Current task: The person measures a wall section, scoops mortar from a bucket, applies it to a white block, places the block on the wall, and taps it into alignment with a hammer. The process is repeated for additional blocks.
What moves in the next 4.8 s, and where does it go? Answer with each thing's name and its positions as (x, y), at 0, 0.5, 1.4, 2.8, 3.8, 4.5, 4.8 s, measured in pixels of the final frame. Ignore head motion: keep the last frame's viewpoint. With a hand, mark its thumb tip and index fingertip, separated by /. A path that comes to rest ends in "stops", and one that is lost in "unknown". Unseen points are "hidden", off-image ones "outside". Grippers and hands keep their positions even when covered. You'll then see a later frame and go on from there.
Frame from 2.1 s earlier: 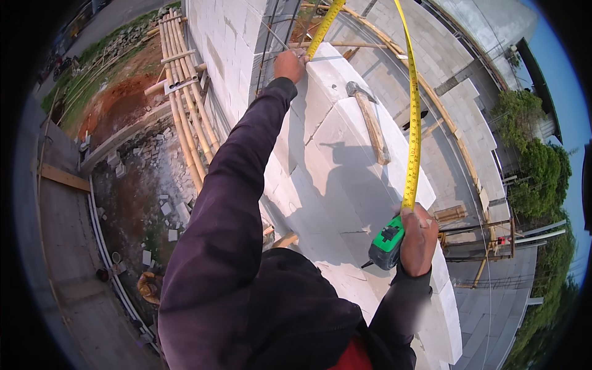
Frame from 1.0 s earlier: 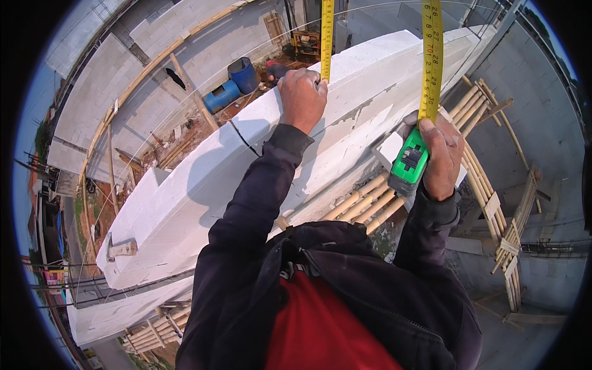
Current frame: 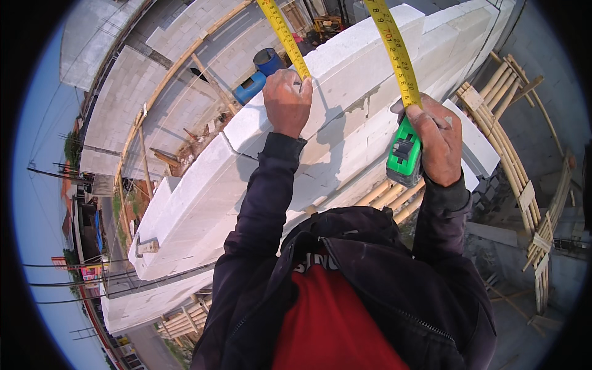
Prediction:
green tape measure: (404, 152) (409, 149) (267, 227) (234, 334) (247, 299) (245, 261) (239, 278)
thin metal nail: hidden (305, 93) hidden (205, 325) hidden hidden hidden
left hand: (309, 82)/(298, 81) (311, 94)/(303, 93) (230, 304)/(231, 283) (223, 349)/(218, 341) (245, 310)/(245, 304) (246, 305)/(247, 304) (236, 303)/(240, 282)
right hand: (417, 110)/(398, 114) (420, 99)/(399, 105) (254, 233)/(253, 230) (198, 325)/(200, 319) (253, 306)/(239, 306) (239, 265)/(237, 263) (234, 278)/(233, 270)

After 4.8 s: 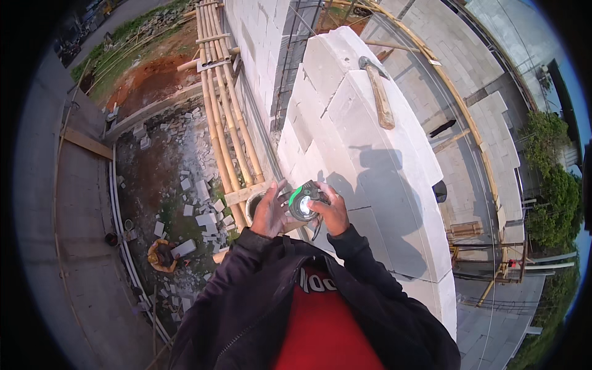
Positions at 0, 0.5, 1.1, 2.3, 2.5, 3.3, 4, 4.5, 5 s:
green tape measure: (304, 201) (317, 204) hidden (279, 196) (258, 205) (242, 194) stops
mortar bucket: (256, 207) (256, 207) (256, 207) (256, 207) (256, 207) (256, 207) (268, 210) (286, 233) (308, 251)
oval mortar trowel: hidden hidden hidden hidden hidden (275, 210) (279, 213) (280, 239) (309, 239)
left hand: (271, 182)/(289, 183) (313, 180)/(325, 190) (330, 177)/(327, 184) (280, 183)/(285, 188) (255, 196)/(259, 199) (245, 200)/(242, 191) (258, 228)/(257, 224) (260, 257)/(260, 249) (268, 274)/(266, 261)
right hand: (311, 203)/(311, 189) (327, 215)/(334, 208) (391, 196)/(396, 185) (263, 204)/(268, 198) (312, 203)/(313, 200) (287, 227)/(287, 225) (284, 227)/(287, 225) (295, 254)/(291, 246) (319, 267)/(319, 254)

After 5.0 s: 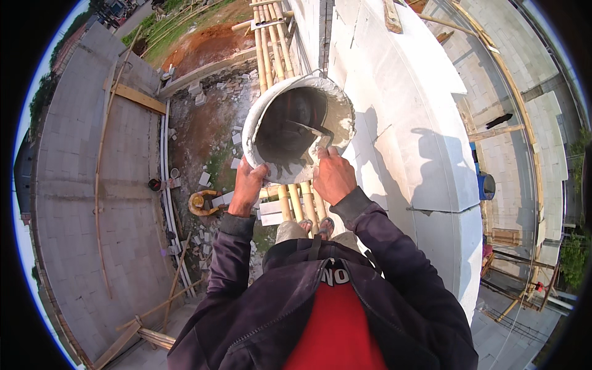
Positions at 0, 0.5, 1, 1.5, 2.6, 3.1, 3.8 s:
mortar bucket: (299, 128) (295, 126) (299, 137) (309, 154) (340, 220) (346, 245) (349, 261)
oval mortar trowel: (313, 135) (299, 129) (298, 135) (329, 132) (336, 218) (353, 231) (347, 256)
left hand: (265, 167)/(266, 154) (253, 165)/(255, 150) (258, 171)/(261, 157) (273, 175)/(276, 151) (293, 222)/(298, 210) (304, 229)/(308, 225) (314, 241)/(324, 232)
right hand: (320, 169)/(323, 155) (307, 161)/(309, 145) (319, 167)/(314, 153) (328, 158)/(331, 151) (331, 241)/(334, 226) (340, 258)/(342, 245) (348, 261)/(348, 261)

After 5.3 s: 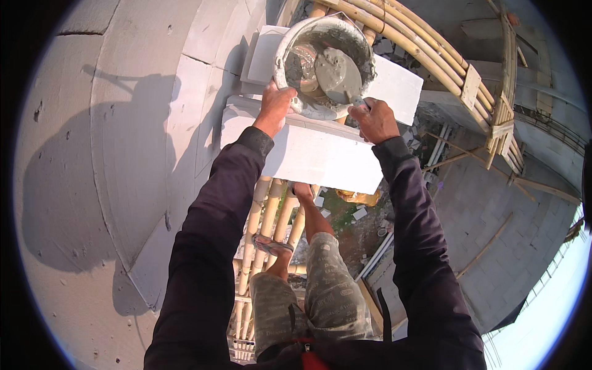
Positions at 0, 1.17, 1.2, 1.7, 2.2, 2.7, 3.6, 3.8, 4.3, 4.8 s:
mortar bucket: (324, 67) (313, 42) stops
oval mortar trowel: (342, 81) (335, 66) (335, 66) (335, 66) (335, 66) (319, 53) (319, 55) (336, 38) outside outside
white concrete block: (310, 155) (300, 155) (298, 155) (270, 234) (250, 231) (283, 232) (287, 225) (288, 219) (299, 223) (293, 242)
left hand: (297, 90)/(290, 76) (220, 137)/(221, 137) (226, 140)/(223, 136) (210, 282)/(178, 256) (238, 306)/(180, 283) (279, 316)/(287, 290) (264, 292)/(178, 258) (258, 272)/(171, 209) (254, 219)/(187, 137) (253, 230)/(189, 159)
right hand: (351, 111)/(358, 115) (411, 156)/(404, 157) (411, 158)/(405, 158) (380, 178)/(370, 173) (327, 136)/(322, 134) (340, 62)/(343, 61) (355, 61)/(353, 52) (391, 78)/(391, 56) (491, 314)/(512, 305) (470, 322)/(495, 311)

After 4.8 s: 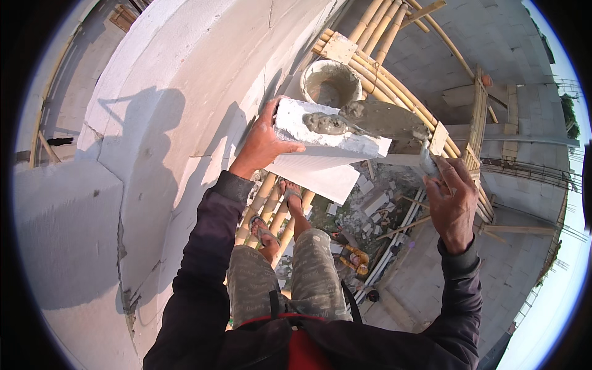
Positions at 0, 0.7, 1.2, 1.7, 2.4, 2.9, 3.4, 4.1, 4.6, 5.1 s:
oval mortar trowel: (390, 123) (354, 124) (405, 154) (358, 149) (364, 149) (401, 153) (388, 137) (331, 96) stops
white concrete block: (328, 142) (330, 145) (321, 139) (306, 131) (311, 132) (317, 139) (319, 150) (315, 167) (331, 167) (550, 102)
left hand: (300, 147)/(286, 99) (306, 155)/(287, 103) (298, 150)/(282, 102) (298, 146)/(284, 98) (300, 149)/(284, 99) (295, 159)/(280, 110) (300, 174)/(278, 122) (295, 175)/(278, 122) (298, 179)/(289, 135) unknown
right hand: (429, 185)/(435, 161) (407, 173)/(407, 149) (422, 195)/(430, 176) (354, 191)/(365, 172) (357, 201)/(365, 187) (388, 188)/(387, 192) (409, 177)/(410, 170) (357, 164)/(352, 134) (334, 185)/(335, 163) (445, 169)/(453, 126)

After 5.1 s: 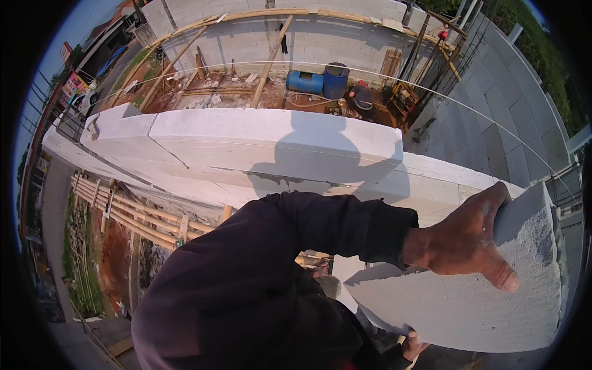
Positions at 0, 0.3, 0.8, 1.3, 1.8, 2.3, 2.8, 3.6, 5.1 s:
white concrete block: (467, 291) (517, 252) outside (204, 27) (188, 72) (170, 52) hidden (440, 365) (349, 277)
right hand: (413, 324)/(433, 317) (471, 294)/(509, 279) outside unknown

